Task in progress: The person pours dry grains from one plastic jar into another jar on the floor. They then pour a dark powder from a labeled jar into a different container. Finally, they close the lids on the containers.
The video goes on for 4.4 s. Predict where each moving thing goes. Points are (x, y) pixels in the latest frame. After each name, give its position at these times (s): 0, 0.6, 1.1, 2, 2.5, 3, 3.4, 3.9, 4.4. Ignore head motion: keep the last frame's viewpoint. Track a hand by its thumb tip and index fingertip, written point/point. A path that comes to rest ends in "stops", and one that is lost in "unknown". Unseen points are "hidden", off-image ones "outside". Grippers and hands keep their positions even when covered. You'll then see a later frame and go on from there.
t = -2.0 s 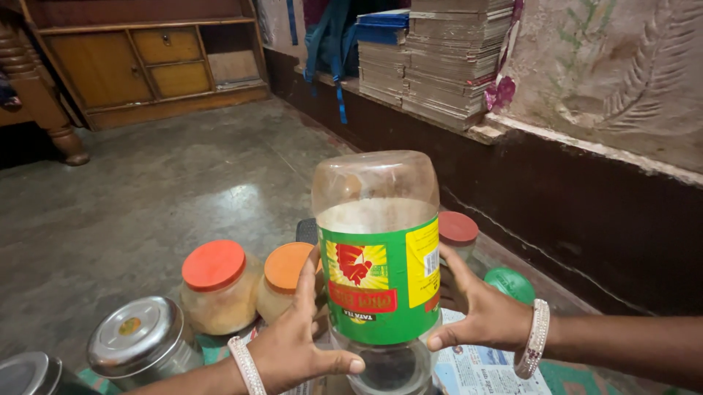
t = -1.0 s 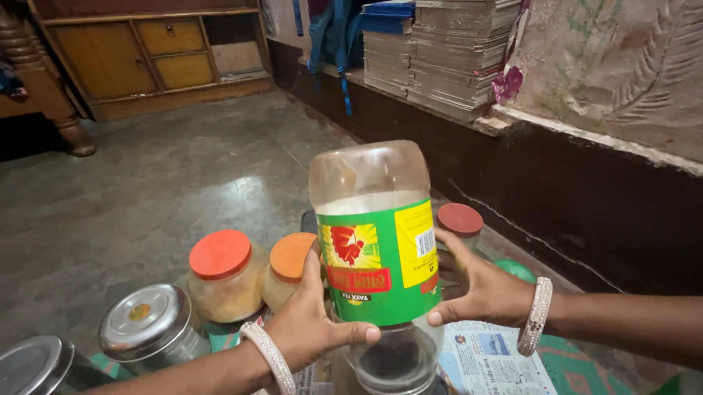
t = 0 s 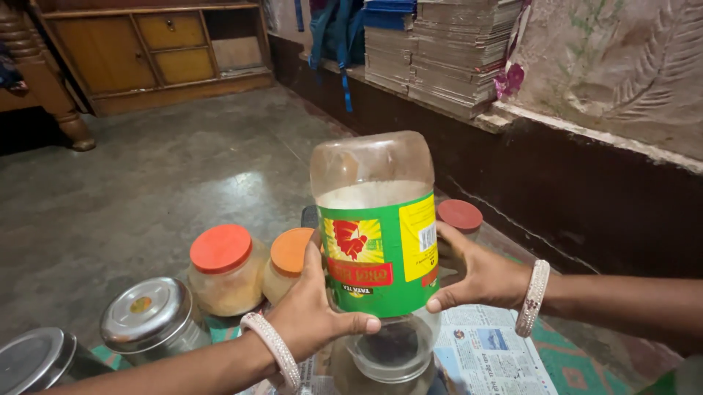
clear plastic jar with green and yellow label: (378, 255) (383, 247) (387, 244) (372, 215) (389, 220) (390, 238) (384, 244) (383, 239) (373, 229)
left hand: (381, 327)/(325, 224) (379, 337)/(322, 223) (378, 335)/(318, 221) (342, 209)/(313, 198) (369, 188)/(356, 170) (372, 195)/(374, 211) (369, 186)/(360, 214) (373, 189)/(348, 210) (365, 277)/(344, 257)
right hand: (429, 310)/(408, 227) (434, 321)/(421, 219) (434, 317)/(422, 217) (413, 204)/(403, 193) (425, 175)/(407, 210) (421, 189)/(402, 240) (419, 191)/(407, 235) (423, 187)/(426, 218) (440, 227)/(443, 212)

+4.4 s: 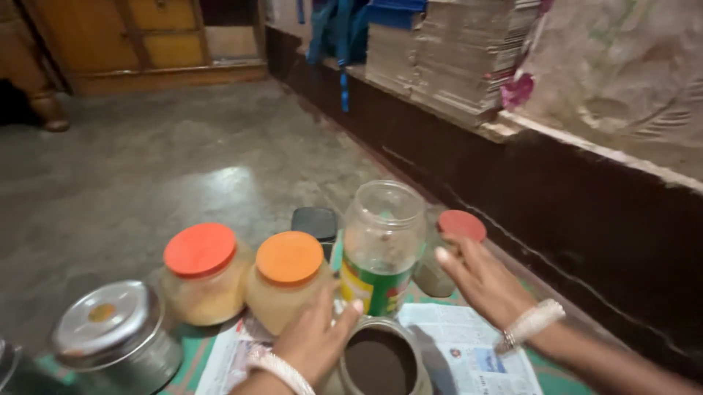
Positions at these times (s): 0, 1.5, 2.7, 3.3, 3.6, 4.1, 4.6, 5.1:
small round green lid: hidden (510, 305) (476, 340) (473, 349) (477, 340) stops
left hand: (358, 307)/(336, 282) (484, 336)/(493, 304) (468, 338)/(461, 295) (476, 337)/(472, 296) (416, 345)/(423, 311) (394, 343)/(401, 292) outside/(430, 368) outside
right hand: (442, 256)/(445, 237) (489, 321)/(519, 294) (474, 349)/(515, 310) (469, 349)/(482, 306) (423, 361)/(432, 334) (429, 372)/(414, 307) outside outside

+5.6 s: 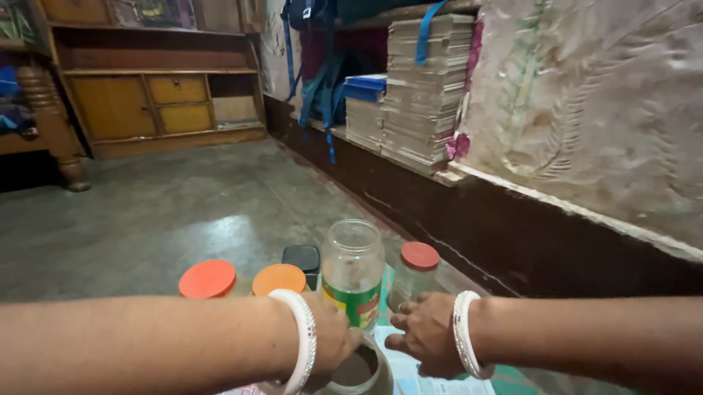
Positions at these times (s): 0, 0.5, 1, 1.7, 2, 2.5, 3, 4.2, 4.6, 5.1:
dark square container: (308, 280) (308, 280) (308, 280) (308, 280) (308, 280) (308, 280) hidden (289, 215) (272, 272) (243, 297)
black square lid: (301, 258) (301, 258) (301, 258) (301, 258) (301, 258) (301, 258) hidden (282, 197) (244, 236) (240, 262)
left hand: (312, 371)/(336, 339) (315, 378)/(326, 352) (326, 379)/(339, 355) (331, 356)/(341, 337) (313, 352)/(321, 330) (298, 265)/(294, 254) (309, 265)/(304, 257) (280, 229)/(273, 187) (264, 260)/(243, 194) (245, 305)/(203, 236)
right hand: (424, 372)/(392, 343) (398, 368)/(374, 358) (396, 367)/(388, 358) (391, 338)/(383, 330) (383, 331)/(377, 321) (324, 251)/(315, 243) (311, 260)/(300, 234) (288, 241)/(282, 188) (266, 276)/(265, 201) (261, 303)/(255, 237)

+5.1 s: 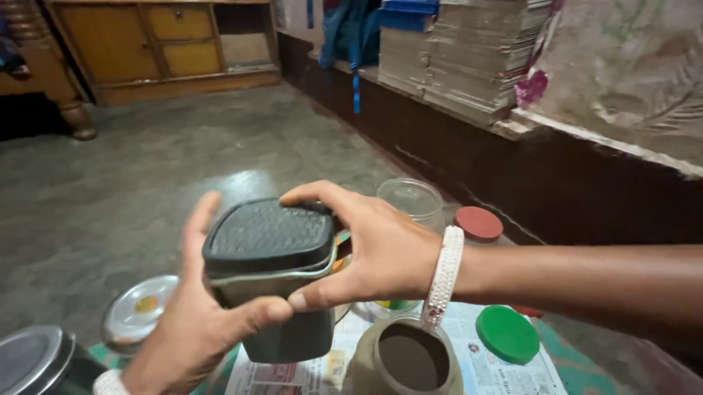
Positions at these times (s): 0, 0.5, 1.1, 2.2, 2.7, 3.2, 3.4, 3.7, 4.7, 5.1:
dark square container: (281, 307) (280, 388) outside (291, 392) (288, 387) (286, 381) (285, 379) (283, 375) outside outside
black square lid: (269, 234) (301, 327) (309, 361) (334, 358) (299, 312) (187, 299) (162, 299) (153, 296) hidden hidden
left hand: (281, 305)/(218, 196) outside/(296, 284) outside/(308, 326) outside/(273, 351) (250, 345)/(228, 324) (155, 307)/(144, 292) (137, 314)/(118, 300) (111, 332)/(76, 318) outside/(239, 357) outside/(259, 363)
right hand: (306, 305)/(291, 202) (351, 389)/(266, 279) outside/(261, 325) (347, 354)/(335, 329) (309, 296)/(297, 273) (224, 305)/(235, 280) (202, 310)/(213, 280) (190, 315)/(194, 284) (273, 370)/(274, 368) outside

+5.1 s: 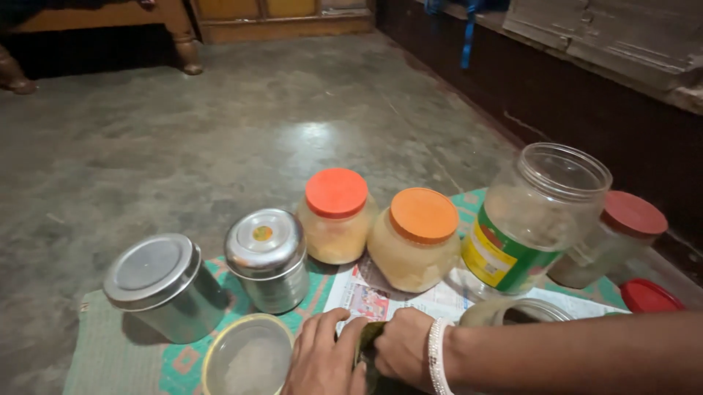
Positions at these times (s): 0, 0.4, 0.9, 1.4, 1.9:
dark square container: (373, 362) (369, 347) hidden hidden hidden
small clear plastic packet: hidden hidden hidden (291, 235) (266, 233)
left hand: (360, 370)/(363, 316) (351, 345)/(357, 321) (345, 321)/(346, 308) (270, 242)/(271, 222) (250, 259)/(233, 220)
right hand: (401, 369)/(411, 369) (393, 356)/(404, 357) (421, 328)/(418, 327) (316, 234)/(317, 223) (298, 245)/(296, 229)

